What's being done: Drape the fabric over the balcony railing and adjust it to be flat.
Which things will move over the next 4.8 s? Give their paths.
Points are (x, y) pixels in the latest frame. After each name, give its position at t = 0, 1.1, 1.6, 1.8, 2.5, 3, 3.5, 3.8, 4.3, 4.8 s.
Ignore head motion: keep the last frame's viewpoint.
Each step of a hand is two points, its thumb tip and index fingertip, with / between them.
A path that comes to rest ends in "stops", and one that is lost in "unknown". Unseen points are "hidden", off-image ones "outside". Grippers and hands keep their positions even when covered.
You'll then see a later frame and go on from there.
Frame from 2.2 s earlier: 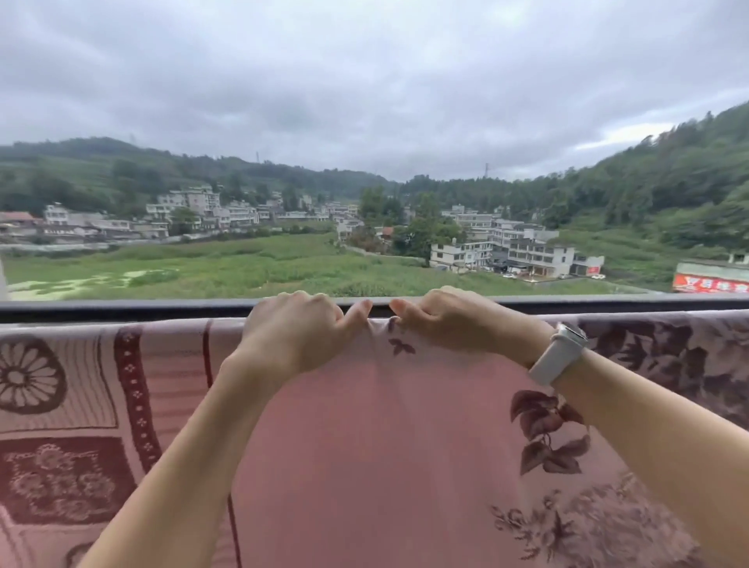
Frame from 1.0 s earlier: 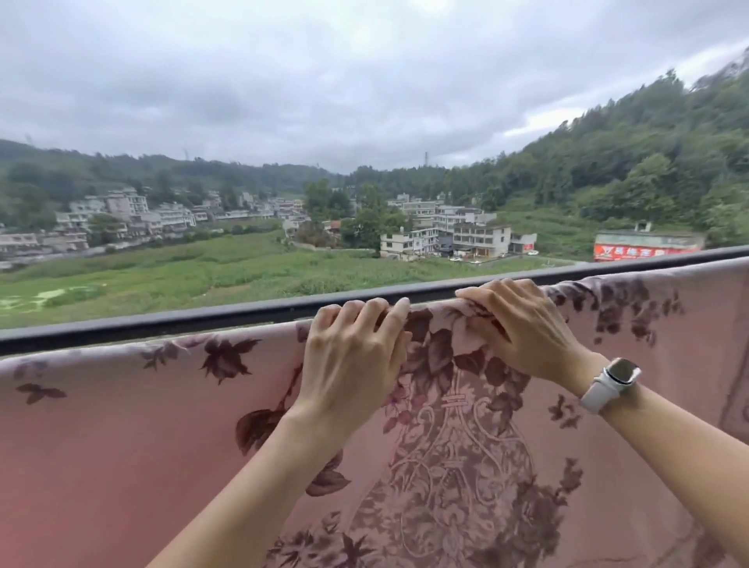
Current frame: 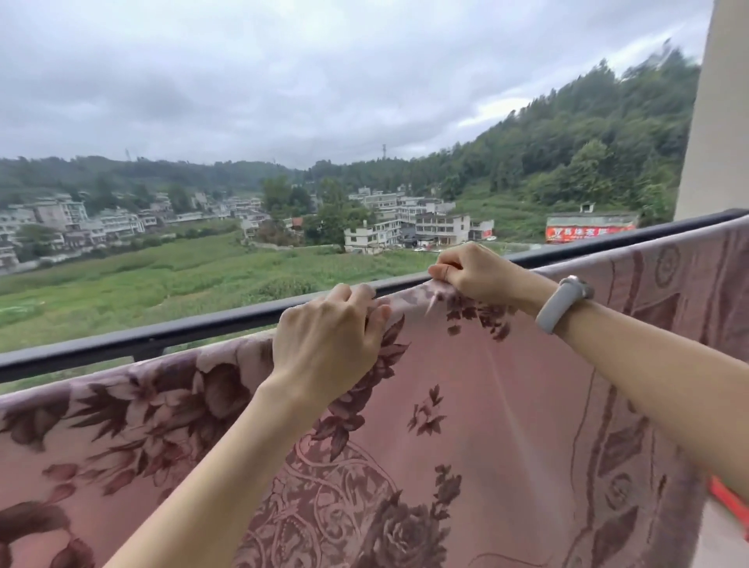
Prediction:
pink floral fabric sheet: (410, 433) (604, 353) (662, 313) (684, 304) (722, 294) outside outside outside outside (731, 319)
left hand: (392, 299)/(377, 285) (620, 251)/(604, 265) (708, 224)/(685, 232) (725, 222)/(698, 230) outside/(725, 225) outside/(730, 215) (739, 211)/(712, 229) (740, 215)/(714, 230) (688, 223)/(662, 245) (648, 233)/(602, 251)
right hand: (428, 267)/(450, 284) (628, 234)/(627, 244) (709, 214)/(713, 233) (688, 208)/(720, 218) outside outside/(743, 232) outside outside (747, 219)/(729, 228) (744, 218)/(728, 229)

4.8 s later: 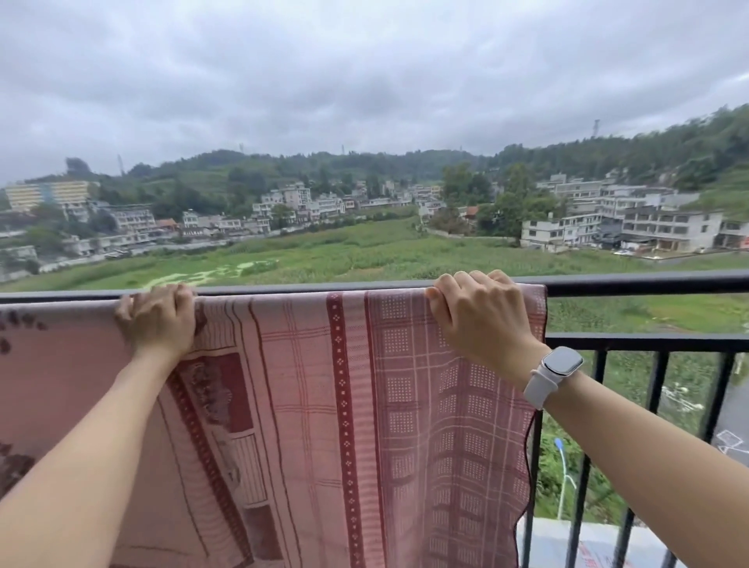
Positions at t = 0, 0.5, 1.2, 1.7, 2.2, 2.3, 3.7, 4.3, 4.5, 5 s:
pink floral fabric sheet: (269, 427) (303, 443) (200, 434) (200, 434) (200, 434) (200, 434) outside outside outside outside
left hand: (182, 286)/(183, 297) (354, 301)/(346, 295) (330, 319)/(331, 288) outside outside outside outside outside outside outside
right hand: (435, 286)/(451, 300) (461, 299)/(461, 285) (399, 343)/(379, 302) (58, 377)/(40, 335) outside outside outside outside outside outside

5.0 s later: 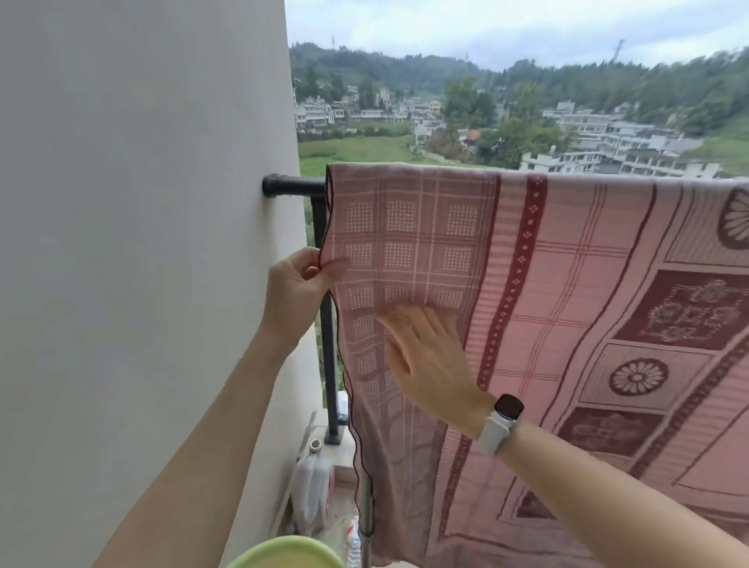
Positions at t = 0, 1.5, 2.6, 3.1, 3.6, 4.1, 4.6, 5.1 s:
pink floral fabric sheet: (538, 363) (602, 354) stops
left hand: (347, 263)/(347, 262) (340, 406)/(340, 398) (334, 176)/(311, 152) (707, 406)/(705, 360) outside outside outside outside
right hand: (393, 339)/(378, 313) (404, 423)/(386, 392) (439, 255)/(423, 213) outside outside outside unknown

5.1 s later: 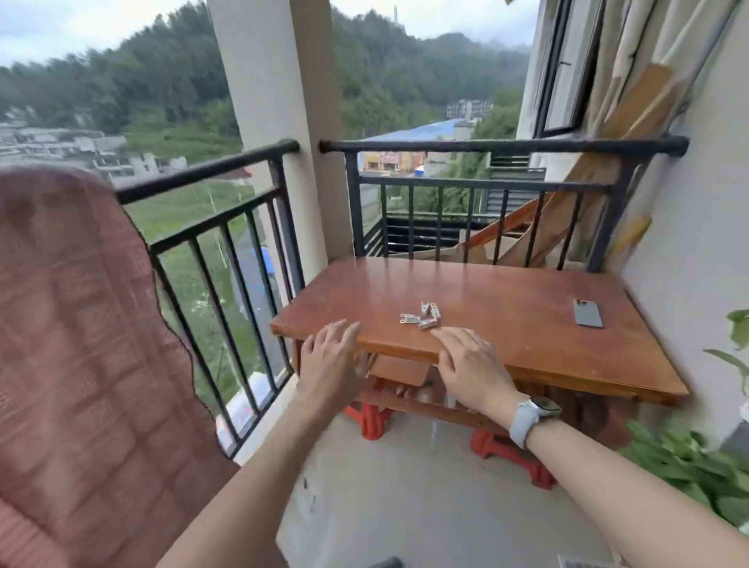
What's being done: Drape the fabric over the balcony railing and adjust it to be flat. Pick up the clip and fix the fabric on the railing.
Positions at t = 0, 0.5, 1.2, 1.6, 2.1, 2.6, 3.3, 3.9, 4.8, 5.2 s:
pink floral fabric sheet: (88, 375) (88, 375) (88, 375) (88, 375) (88, 375) (80, 316) (92, 335) (104, 298) (73, 329) (56, 343)
pale gray plastic clip: (427, 324) (427, 324) (420, 330) (340, 323) (202, 292) (91, 235) (143, 291) (177, 297) (195, 307) (205, 315)
left hand: (362, 350)/(356, 323) (386, 338)/(383, 330) (390, 337)/(385, 336) (316, 341)/(307, 340) (195, 302)/(188, 304) (116, 220)/(109, 221) (159, 287)/(157, 277) (133, 263)/(169, 271) (150, 292)/(158, 315) (169, 306)/(162, 343)
right hand: (443, 351)/(430, 327) (433, 330)/(429, 324) (425, 339)/(421, 332) (338, 324)/(332, 324) (202, 307)/(187, 293) (73, 234)/(56, 243) (129, 303)/(129, 301) (175, 304)/(136, 295) (198, 307)/(188, 311) (206, 314)/(199, 316)

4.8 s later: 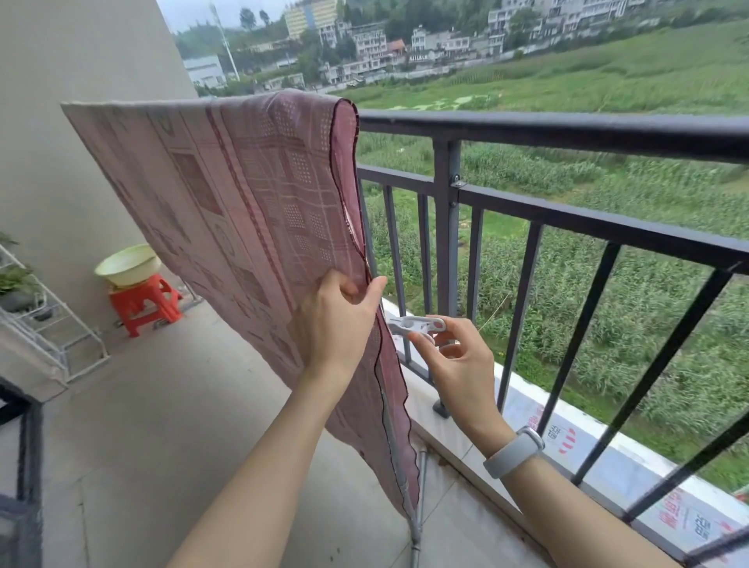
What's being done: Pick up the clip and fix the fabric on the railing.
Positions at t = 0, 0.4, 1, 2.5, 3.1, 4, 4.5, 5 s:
pink floral fabric sheet: (252, 234) (257, 234) (261, 224) (256, 224) (278, 271) (278, 271) (278, 271) (311, 316)
pale gray plastic clip: (417, 327) (438, 347) (392, 363) (396, 332) (394, 338) stops
pale gray plastic clip: hidden hidden hidden hidden hidden outside outside (424, 434)
left hand: (378, 270)/(356, 288) (419, 300)/(363, 309) (379, 279)/(375, 298) (383, 301)/(385, 311) (398, 400)/(401, 379) outside (411, 565)/(413, 537) (392, 421)/(379, 424)
right hand: (411, 329)/(422, 322) (437, 347)/(447, 343) (385, 369)/(390, 348) (396, 334)/(411, 316) (452, 441)/(470, 413) outside outside (408, 433)/(418, 416)

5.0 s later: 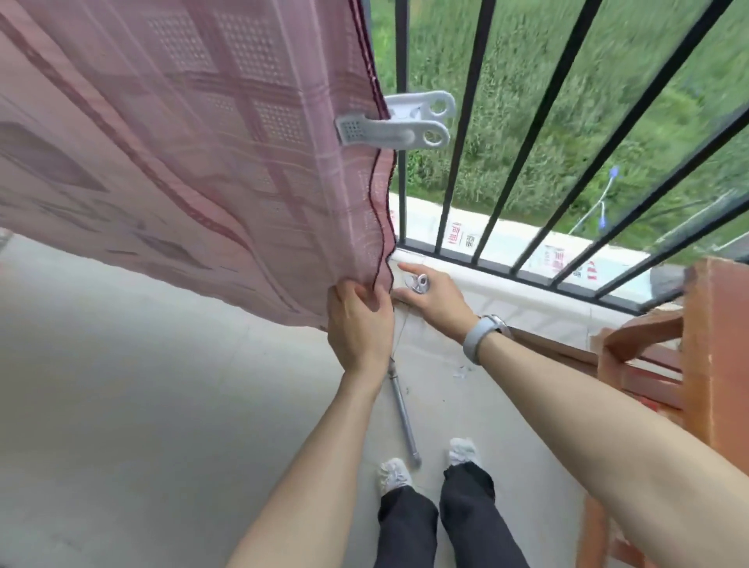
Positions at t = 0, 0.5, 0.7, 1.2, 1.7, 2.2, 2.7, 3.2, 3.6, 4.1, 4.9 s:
pink floral fabric sheet: (199, 152) (213, 148) (194, 142) (169, 170) (170, 166) (146, 157) (335, 314) stops
pale gray plastic clip: (415, 282) (418, 309) (413, 315) (433, 315) (433, 312) (413, 311) (408, 305) (408, 305) (408, 305) (408, 305) hidden
pale gray plastic clip: outside outside outside outside outside outside outside outside outside (639, 533) outside
left hand: (378, 284)/(363, 293) (387, 299)/(387, 304) (398, 290)/(391, 296) (369, 284)/(367, 295) (386, 292)/(389, 315) (389, 289)/(385, 315) (404, 355)/(399, 340) (702, 567)/(719, 528) outside (525, 493)/(516, 455) outside
right hand: (396, 289)/(398, 266) (402, 308)/(412, 312) (400, 314)/(404, 317) (420, 321)/(416, 302) (429, 320)/(436, 302) (404, 316)/(410, 310) (445, 344)/(451, 317) outside outside (621, 524)/(630, 538) outside

